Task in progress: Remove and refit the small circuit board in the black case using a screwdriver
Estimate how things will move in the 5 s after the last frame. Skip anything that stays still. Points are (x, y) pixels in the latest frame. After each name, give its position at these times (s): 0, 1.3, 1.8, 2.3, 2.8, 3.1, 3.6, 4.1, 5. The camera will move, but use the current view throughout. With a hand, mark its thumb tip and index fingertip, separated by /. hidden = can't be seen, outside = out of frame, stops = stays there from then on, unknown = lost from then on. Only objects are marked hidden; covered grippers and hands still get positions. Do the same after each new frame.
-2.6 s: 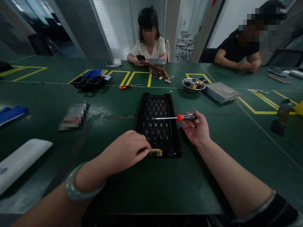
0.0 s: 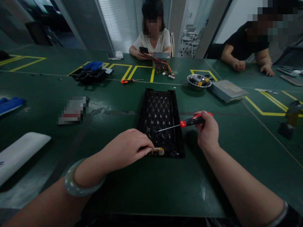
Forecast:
red and black screwdriver: (187, 123) (184, 123) (183, 125) (181, 129) (180, 130) (180, 130) (179, 131) (177, 135) (177, 136)
left hand: (150, 149)/(154, 150) (146, 135)/(148, 130) (146, 139)/(146, 140) (142, 144)/(142, 145) stops
right hand: (204, 111)/(196, 116) (204, 111)/(194, 116) (203, 112)/(193, 116) (198, 115)/(189, 119) (197, 115)/(188, 120) (197, 115)/(188, 120) (195, 116)/(187, 120) (195, 120)/(187, 123) (191, 123)/(186, 126)

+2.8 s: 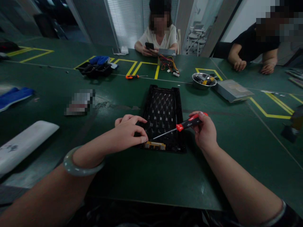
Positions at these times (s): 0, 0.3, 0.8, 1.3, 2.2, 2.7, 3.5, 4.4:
red and black screwdriver: (183, 126) (183, 126) (182, 127) (180, 130) (180, 131) (181, 132) (172, 130) (176, 139)
right hand: (200, 113)/(191, 117) (200, 112)/(191, 117) (199, 113)/(191, 116) (199, 117)/(191, 119) (195, 119)/(189, 122) (196, 120)/(190, 123) (168, 124)/(174, 125) (173, 132)/(179, 135)

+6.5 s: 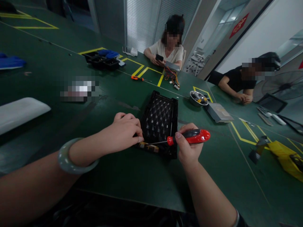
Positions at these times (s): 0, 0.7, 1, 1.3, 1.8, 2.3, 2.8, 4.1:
red and black screwdriver: (178, 139) (159, 124) (165, 125) (164, 125) (161, 126) (160, 124) (160, 124) (172, 117)
right hand: (176, 133)/(180, 136) (152, 124)/(159, 129) (157, 122)/(162, 125) (157, 120)/(161, 123) (154, 122)/(158, 125) (153, 121)/(159, 121) (153, 124)/(159, 120) (166, 113)/(172, 111)

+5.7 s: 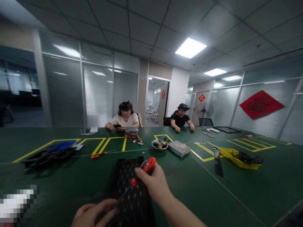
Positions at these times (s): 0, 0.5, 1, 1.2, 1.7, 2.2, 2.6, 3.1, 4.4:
red and black screwdriver: (139, 177) (151, 187) (152, 185) (152, 184) (149, 187) (150, 188) (151, 187) (151, 188) (161, 191)
right hand: (137, 170)/(142, 170) (155, 175)/(155, 179) (158, 175)/(158, 180) (157, 175)/(158, 179) (153, 178)/(154, 181) (153, 178)/(155, 182) (154, 178)/(155, 181) (154, 177)/(156, 182) (159, 182)/(162, 184)

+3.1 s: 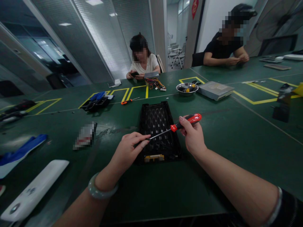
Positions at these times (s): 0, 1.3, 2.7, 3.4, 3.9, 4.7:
red and black screwdriver: (177, 127) (190, 131) (186, 132) (190, 132) stops
left hand: (146, 141)/(150, 137) (160, 152)/(164, 149) (156, 151)/(159, 150) (156, 153)/(160, 150) (157, 156)/(162, 153) (158, 157)/(160, 155)
right hand: (180, 117)/(183, 122) (187, 122)/(191, 124) (183, 124)/(188, 125) (188, 122)/(192, 124) stops

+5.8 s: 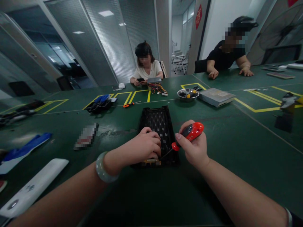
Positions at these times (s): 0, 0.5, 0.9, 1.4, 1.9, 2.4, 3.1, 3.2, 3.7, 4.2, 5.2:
red and black screwdriver: (181, 141) (181, 141) (181, 142) (180, 143) (179, 142) (168, 141) (168, 142) (168, 141) (185, 128) (167, 132) (174, 128)
left hand: (159, 155)/(160, 158) (160, 156)/(160, 159) (160, 155)/(160, 159) (157, 155)/(159, 159) (156, 156)/(159, 159) (156, 156)/(158, 158) (156, 157)/(158, 157) (156, 157)/(158, 157) (149, 145)/(152, 147) (140, 134)/(142, 135) (148, 140)/(148, 137)
right hand: (176, 134)/(182, 135) (175, 135)/(180, 135) (175, 135)/(180, 136) (176, 136)/(180, 137) (177, 134)/(181, 135) (162, 145)/(171, 125) (164, 145)/(168, 121) (164, 144)/(167, 122) (184, 122)/(188, 114) (165, 132)/(171, 126) (177, 123)/(180, 122)

